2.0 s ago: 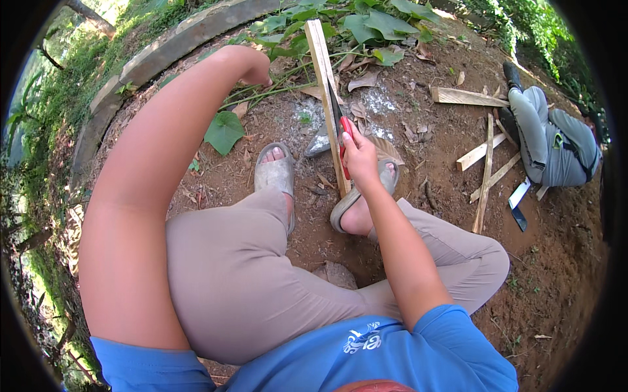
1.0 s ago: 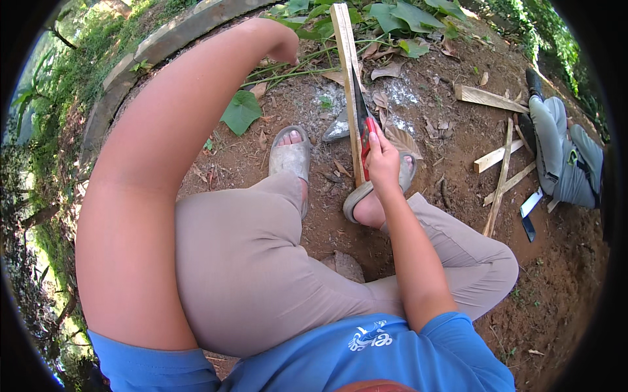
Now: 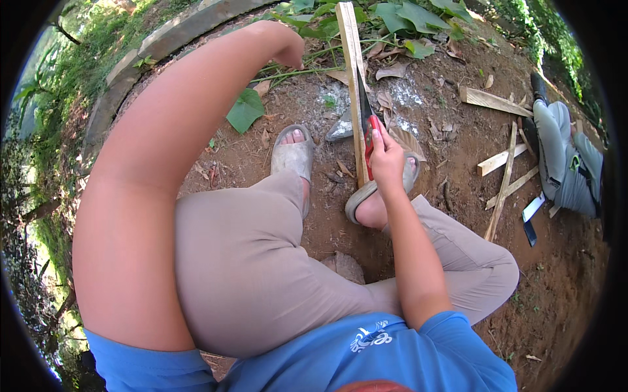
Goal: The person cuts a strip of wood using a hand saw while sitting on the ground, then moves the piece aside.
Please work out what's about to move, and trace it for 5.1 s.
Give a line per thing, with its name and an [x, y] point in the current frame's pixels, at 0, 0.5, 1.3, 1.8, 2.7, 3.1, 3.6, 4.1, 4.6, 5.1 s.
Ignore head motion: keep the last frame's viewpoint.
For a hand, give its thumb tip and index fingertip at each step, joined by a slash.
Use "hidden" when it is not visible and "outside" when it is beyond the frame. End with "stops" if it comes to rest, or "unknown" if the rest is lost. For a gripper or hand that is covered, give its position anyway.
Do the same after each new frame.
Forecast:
hand saw with red handle: [371, 118] [369, 107] [370, 126] [367, 112] [365, 130] [366, 131] [366, 110] [368, 108] [367, 102] [370, 145]
left hand: [302, 65]/[282, 55] [307, 59]/[288, 48] [299, 60]/[280, 49] [305, 64]/[286, 52] [288, 59]/[277, 47] [285, 61]/[272, 51] [295, 60]/[277, 51] [303, 60]/[283, 49] [304, 58]/[285, 48] [295, 55]/[275, 47]
right hand: [375, 131]/[376, 119] [374, 121]/[372, 113] [380, 142]/[375, 134] [374, 128]/[371, 121] [369, 144]/[370, 133] [373, 145]/[371, 136] [371, 125]/[369, 119] [373, 122]/[371, 115] [370, 114]/[368, 105] [381, 161]/[377, 152]

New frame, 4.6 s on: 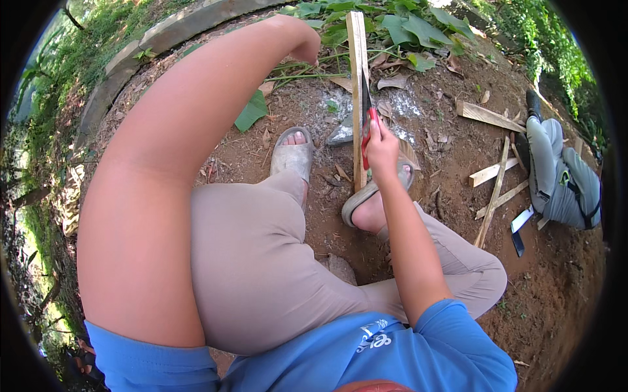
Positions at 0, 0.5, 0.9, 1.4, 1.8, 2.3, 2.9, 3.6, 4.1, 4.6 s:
hand saw with red handle: [370, 113] [371, 154] [370, 146] [372, 127] [371, 130] [371, 156] [370, 151] [367, 112] [372, 141] [374, 159]
right hand: [373, 124]/[371, 116] [380, 170]/[376, 162] [374, 159]/[373, 151] [377, 142]/[374, 134] [375, 144]/[375, 136] [378, 174]/[374, 168] [379, 163]/[374, 158] [373, 121]/[366, 121] [382, 154]/[375, 149] [385, 173]/[378, 167]

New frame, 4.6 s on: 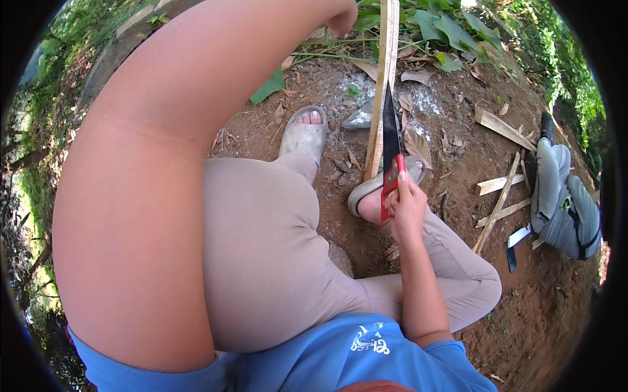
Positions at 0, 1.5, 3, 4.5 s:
hand saw with red handle: [394, 153] [391, 136] [394, 103] [391, 126]
right hand: [403, 169]/[395, 161] [399, 155]/[390, 150] [400, 117]/[390, 115] [396, 141]/[390, 135]

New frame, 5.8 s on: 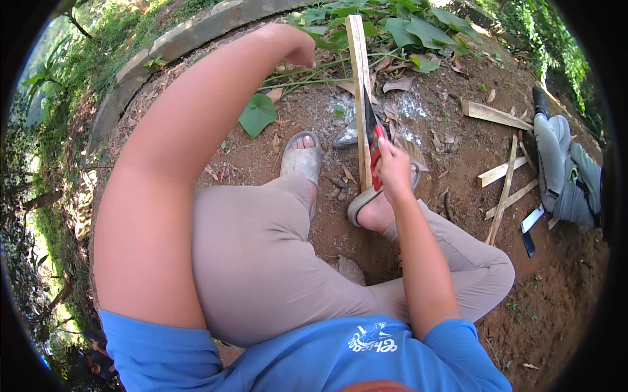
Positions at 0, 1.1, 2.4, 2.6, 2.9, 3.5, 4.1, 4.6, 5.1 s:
hand saw with red handle: [375, 129] [374, 139] [377, 145] [371, 119] [370, 121] [366, 119] [356, 126] [360, 139] [364, 134]
long pale wood strip: [362, 99] [362, 99] [362, 99] [362, 99] [362, 99] [362, 119] [333, 106] [341, 111] [343, 105]
left hand: [314, 65]/[296, 53] [297, 73]/[283, 62] [312, 66]/[293, 58] [320, 69]/[303, 60] [340, 55]/[320, 44] [329, 73]/[335, 63] [293, 73]/[315, 59] [284, 75]/[301, 67] [279, 70]/[293, 62]
right hand: [381, 141]/[372, 141] [381, 151]/[375, 152] [385, 158]/[381, 154] [374, 129]/[371, 129] [372, 132]/[374, 126] [373, 129]/[370, 122] [369, 136]/[366, 128] [369, 162]/[372, 143] [379, 161]/[375, 136]

